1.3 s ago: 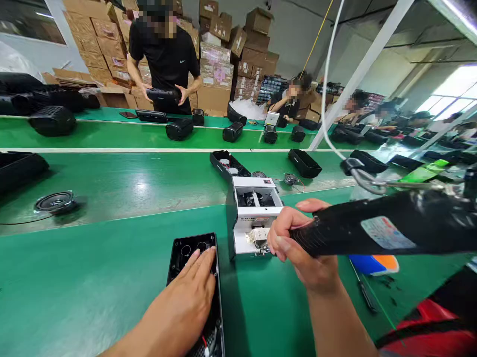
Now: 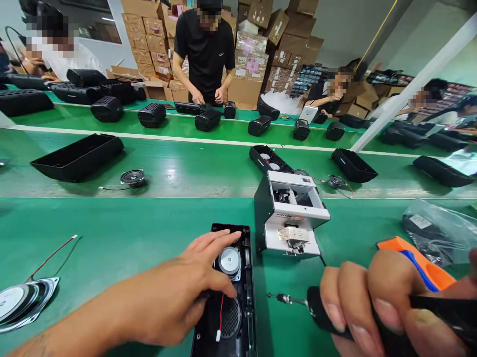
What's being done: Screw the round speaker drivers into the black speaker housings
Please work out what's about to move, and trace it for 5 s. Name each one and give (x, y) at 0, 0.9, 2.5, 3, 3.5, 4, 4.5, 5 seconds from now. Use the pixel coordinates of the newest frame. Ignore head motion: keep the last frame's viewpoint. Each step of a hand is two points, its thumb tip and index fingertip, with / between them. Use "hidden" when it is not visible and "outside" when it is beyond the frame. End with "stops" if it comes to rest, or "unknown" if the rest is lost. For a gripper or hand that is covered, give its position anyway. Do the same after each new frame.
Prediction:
black electric screwdriver: (402, 315) (311, 270) hidden hidden (419, 347) (416, 307) (435, 278) (455, 234)
black speaker housing: (226, 293) (215, 282) (221, 311) (221, 311) (221, 311) (231, 295) (229, 287) hidden
round silver speaker driver: (19, 302) (19, 302) (14, 319) (94, 343) outside (229, 321) (226, 318) hidden
left hand: (198, 295)/(234, 295) (227, 269)/(225, 280) (71, 277)/(69, 278) unknown
right hand: (405, 287)/(472, 251) (263, 253)/(286, 232) unknown

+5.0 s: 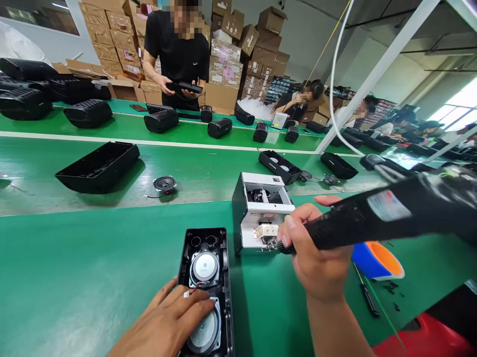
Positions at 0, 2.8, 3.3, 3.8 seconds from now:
black electric screwdriver: (373, 216) hidden (397, 247) (342, 248)
black speaker housing: hidden (208, 288) (205, 312) (207, 300)

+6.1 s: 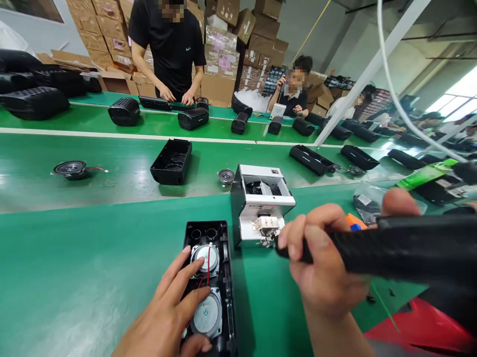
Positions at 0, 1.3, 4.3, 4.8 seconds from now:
black electric screwdriver: (380, 248) (296, 344) hidden hidden
black speaker housing: (208, 290) (217, 298) (199, 320) (199, 320)
round silver speaker driver: (206, 313) (208, 309) (223, 314) (222, 316)
left hand: (187, 322)/(208, 294) (200, 331)/(217, 294) outside/(231, 300) outside/(231, 301)
right hand: (301, 226)/(328, 212) (252, 332)/(294, 295) unknown

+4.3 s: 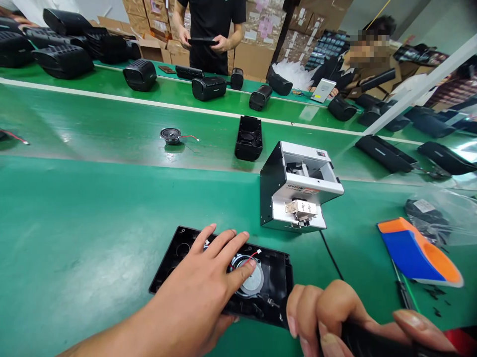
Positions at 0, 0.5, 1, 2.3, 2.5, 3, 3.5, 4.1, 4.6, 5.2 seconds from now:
black electric screwdriver: hidden hidden outside (366, 324) (365, 318) (363, 315) (372, 298) (374, 298) (360, 314) (465, 353)
black speaker housing: (224, 276) (224, 276) (227, 270) (247, 280) (247, 280) (248, 281) (248, 282) (247, 282) (248, 282) (241, 272)
round silver speaker driver: (250, 277) (249, 277) (246, 272) (247, 256) (248, 256) (248, 256) (248, 256) (248, 255) (249, 256) (243, 254)
left hand: (241, 318)/(254, 268) (242, 323)/(254, 269) (223, 255)/(244, 261) (222, 323)/(241, 243) (224, 325)/(242, 242) (227, 325)/(242, 242) (234, 327)/(243, 241) (233, 326)/(244, 241) (235, 327)/(245, 242) (218, 312)/(241, 240)

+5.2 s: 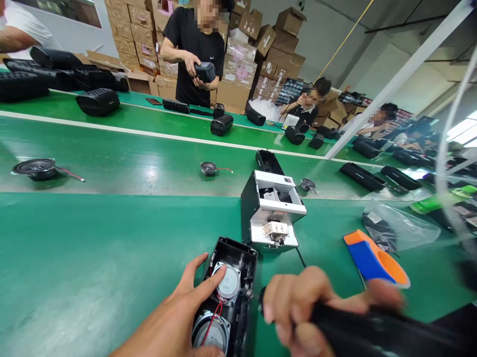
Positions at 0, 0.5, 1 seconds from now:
black electric screwdriver: (361, 332) (384, 236) (325, 327)
round silver speaker driver: (227, 282) (219, 275) (218, 271)
left hand: (201, 356)/(225, 266) (206, 327)/(212, 264) (214, 329)/(209, 257)
right hand: (304, 315)/(372, 282) (300, 222)/(340, 207) (296, 312)/(325, 301)

